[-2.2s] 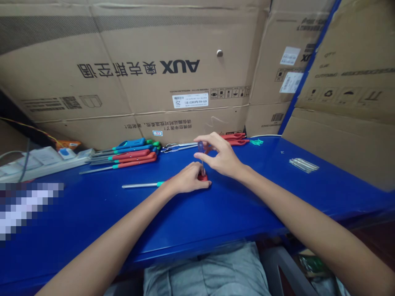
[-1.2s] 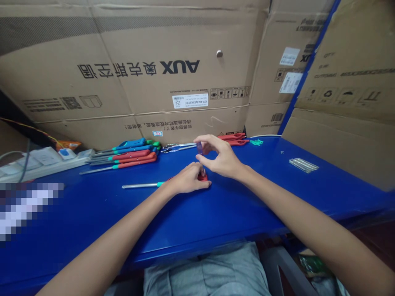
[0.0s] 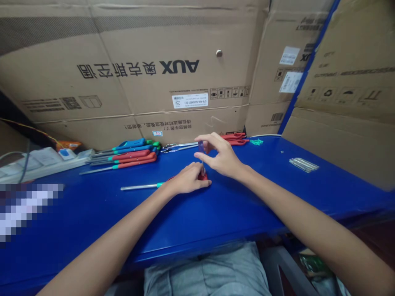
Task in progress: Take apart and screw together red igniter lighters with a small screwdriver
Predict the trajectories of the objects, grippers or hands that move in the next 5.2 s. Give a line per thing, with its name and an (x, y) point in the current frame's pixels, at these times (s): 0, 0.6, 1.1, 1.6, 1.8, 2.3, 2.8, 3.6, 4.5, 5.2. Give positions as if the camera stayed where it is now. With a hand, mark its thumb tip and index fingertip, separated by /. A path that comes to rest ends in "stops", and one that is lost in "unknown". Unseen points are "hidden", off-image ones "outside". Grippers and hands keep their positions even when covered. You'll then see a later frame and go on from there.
left hand: (211, 182)/(202, 178) (211, 182)/(203, 178) (211, 182)/(203, 177) (211, 182)/(203, 177) (211, 181)/(203, 176) (211, 181)/(203, 177) (212, 180)/(202, 177) (212, 180)/(203, 177) (211, 180)/(205, 176) (205, 173)/(198, 180)
right hand: (199, 155)/(195, 143) (203, 152)/(198, 138) (205, 154)/(199, 141) (201, 157)/(197, 144) (204, 158)/(200, 145) (199, 156)/(197, 145) (198, 157)/(198, 144) (197, 158)/(195, 144) (204, 157)/(196, 148) (209, 152)/(202, 148)

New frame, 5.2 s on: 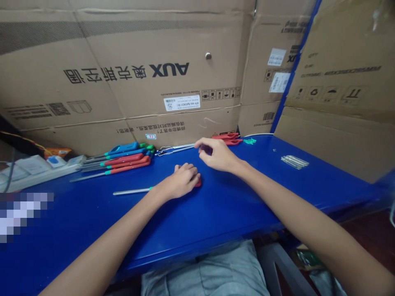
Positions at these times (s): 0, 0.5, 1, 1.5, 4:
small purple-handled screwdriver: (202, 151) (201, 159) (280, 145) (275, 149) hidden
red lighter casing, screw-side half: (187, 184) (183, 182) (183, 182) (183, 183) (275, 165)
metal lighter tube with wires: (131, 192) (125, 193) (125, 193) hidden (238, 148)
green lighter collar: (151, 189) hidden hidden hidden (208, 141)
left hand: (199, 174)/(193, 182) (194, 159)/(189, 167) (177, 169)/(175, 171) (178, 193)/(177, 182) (209, 144)/(207, 134)
right hand: (202, 153)/(195, 150) (192, 166)/(192, 167) (271, 146)/(273, 147) (264, 136)/(268, 138) (278, 170)/(278, 171)

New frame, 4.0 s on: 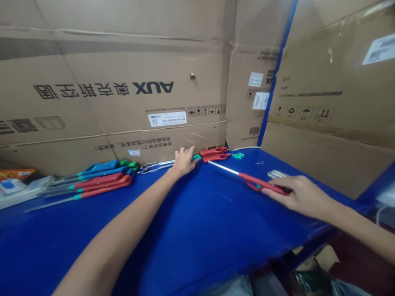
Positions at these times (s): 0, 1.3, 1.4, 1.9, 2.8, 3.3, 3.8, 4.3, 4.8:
small purple-handled screwdriver: hidden (189, 193) (187, 191) (187, 188) (209, 175) hidden hidden hidden hidden
red lighter casing, screw-side half: (262, 184) (156, 209) (155, 207) (151, 210) (187, 185) (202, 195) stops
red lighter casing, base half: hidden (167, 208) (166, 206) (165, 207) (175, 205) (163, 206) (155, 199) (168, 189) (168, 189)
metal lighter tube with wires: (223, 168) (127, 208) (124, 209) (126, 211) (137, 197) (125, 184) (111, 174) (123, 180) (128, 183)
clear lighter fuel tank: hidden hidden hidden hidden (191, 200) (158, 194) (137, 190) (141, 205) (148, 195)
green lighter trigger: hidden hidden hidden hidden (143, 215) (143, 215) (149, 199) (222, 157) (233, 159)
left hand: (197, 160)/(195, 149) (168, 210)/(169, 202) (168, 210)/(168, 202) (169, 208)/(169, 198) (158, 196)/(157, 197) (140, 175)/(136, 175) (120, 166)/(113, 167) (135, 176)/(130, 176) (141, 179)/(136, 178)
right hand: (266, 189)/(267, 189) (167, 210)/(171, 202) (169, 208)/(173, 202) (169, 206)/(174, 201) (190, 182)/(193, 179) (167, 206)/(168, 195) (159, 196)/(164, 195) (225, 159)/(227, 159) (172, 197)/(174, 184)

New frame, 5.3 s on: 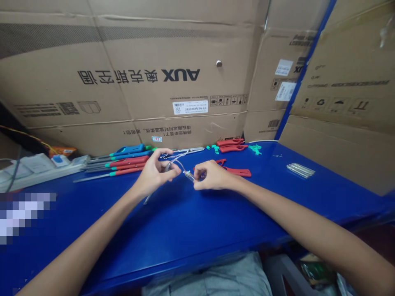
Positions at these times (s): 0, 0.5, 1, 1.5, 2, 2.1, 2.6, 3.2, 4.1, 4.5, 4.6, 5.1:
small purple-handled screwdriver: hidden (208, 171) (208, 173) (208, 174) (255, 168) (264, 167) (307, 162) (212, 177) hidden hidden hidden hidden
metal lighter tube with wires: (153, 186) (164, 181) (165, 183) (163, 183) (172, 187) (172, 186) (172, 187) (163, 185) (181, 148) (191, 157) (192, 157) (196, 156)
clear lighter fuel tank: (191, 177) (195, 174) (197, 176) (196, 177) (200, 178) (200, 177) (286, 166) (292, 173) stops
left hand: (182, 171)/(173, 154) (187, 179)/(187, 181) (188, 181)/(187, 185) (187, 180)/(186, 184) (191, 183)/(188, 191) (189, 182)/(187, 189) (192, 186)/(191, 185) (190, 181)/(190, 183) (172, 142)/(165, 143) (176, 159)/(175, 156) (176, 158)/(176, 157) (194, 156)/(193, 155)
right hand: (196, 185)/(196, 182) (201, 178)/(197, 176) (201, 179)/(199, 177) (201, 182)/(200, 180) (198, 183)/(198, 183) (200, 180)/(200, 181) (282, 166)/(283, 165) (203, 186)/(202, 180) (221, 170)/(223, 165) (227, 180)/(226, 169) (229, 179)/(227, 169) (230, 180)/(228, 169)

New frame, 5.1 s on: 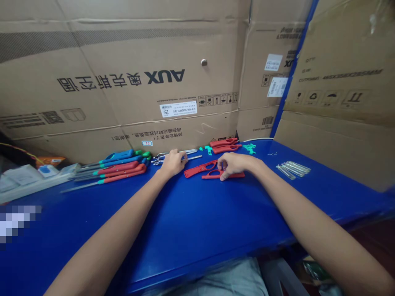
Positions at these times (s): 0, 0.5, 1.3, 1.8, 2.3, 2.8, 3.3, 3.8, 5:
small purple-handled screwdriver: hidden hidden (216, 177) (213, 179) (208, 180) (210, 180) (215, 178) (215, 178) hidden
red lighter casing, screw-side half: (225, 175) (231, 162) (188, 192) (183, 194) (178, 194) (181, 193) (183, 191) (184, 191) (194, 158)
red lighter casing, base half: (200, 169) (195, 174) (191, 185) (189, 186) (184, 187) (185, 186) (187, 186) (187, 186) (189, 175)
metal lighter tube with wires: (188, 159) (178, 158) stops
left hand: (186, 160)/(185, 158) (200, 185)/(195, 171) (185, 201)/(183, 185) (176, 202)/(177, 192) (168, 202)/(175, 193) (173, 198)/(176, 193) (173, 198)/(174, 195) (173, 198)/(174, 195) (192, 180)/(193, 174)
right hand: (223, 182)/(221, 171) (219, 162)/(222, 156) (204, 191)/(195, 180) (196, 198)/(193, 182) (191, 199)/(189, 182) (191, 198)/(190, 182) (199, 195)/(198, 184) (199, 195)/(198, 184) (193, 161)/(197, 163)

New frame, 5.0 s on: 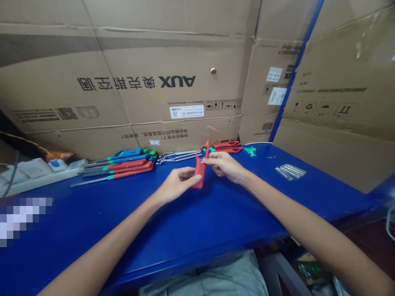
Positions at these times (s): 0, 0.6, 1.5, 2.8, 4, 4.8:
small purple-handled screwdriver: hidden (199, 181) (198, 182) (200, 183) (213, 153) (208, 158)
red lighter casing, screw-side half: (206, 156) (196, 165) (228, 150) stops
red lighter casing, base half: (199, 172) (191, 168) (227, 151) stops
red igniter lighter with metal tube: (120, 175) (120, 175) (120, 175) (120, 173) (176, 182) (171, 190)
left hand: (202, 177)/(200, 172) (189, 176)/(186, 171) (200, 189)/(196, 180) (121, 173)/(121, 166) (195, 187)/(197, 177) (198, 185)/(195, 180)
right hand: (202, 159)/(205, 162) (201, 168)/(200, 163) (237, 150)/(234, 149) (196, 193)/(195, 183) (209, 149)/(213, 152) (202, 157)/(207, 157)

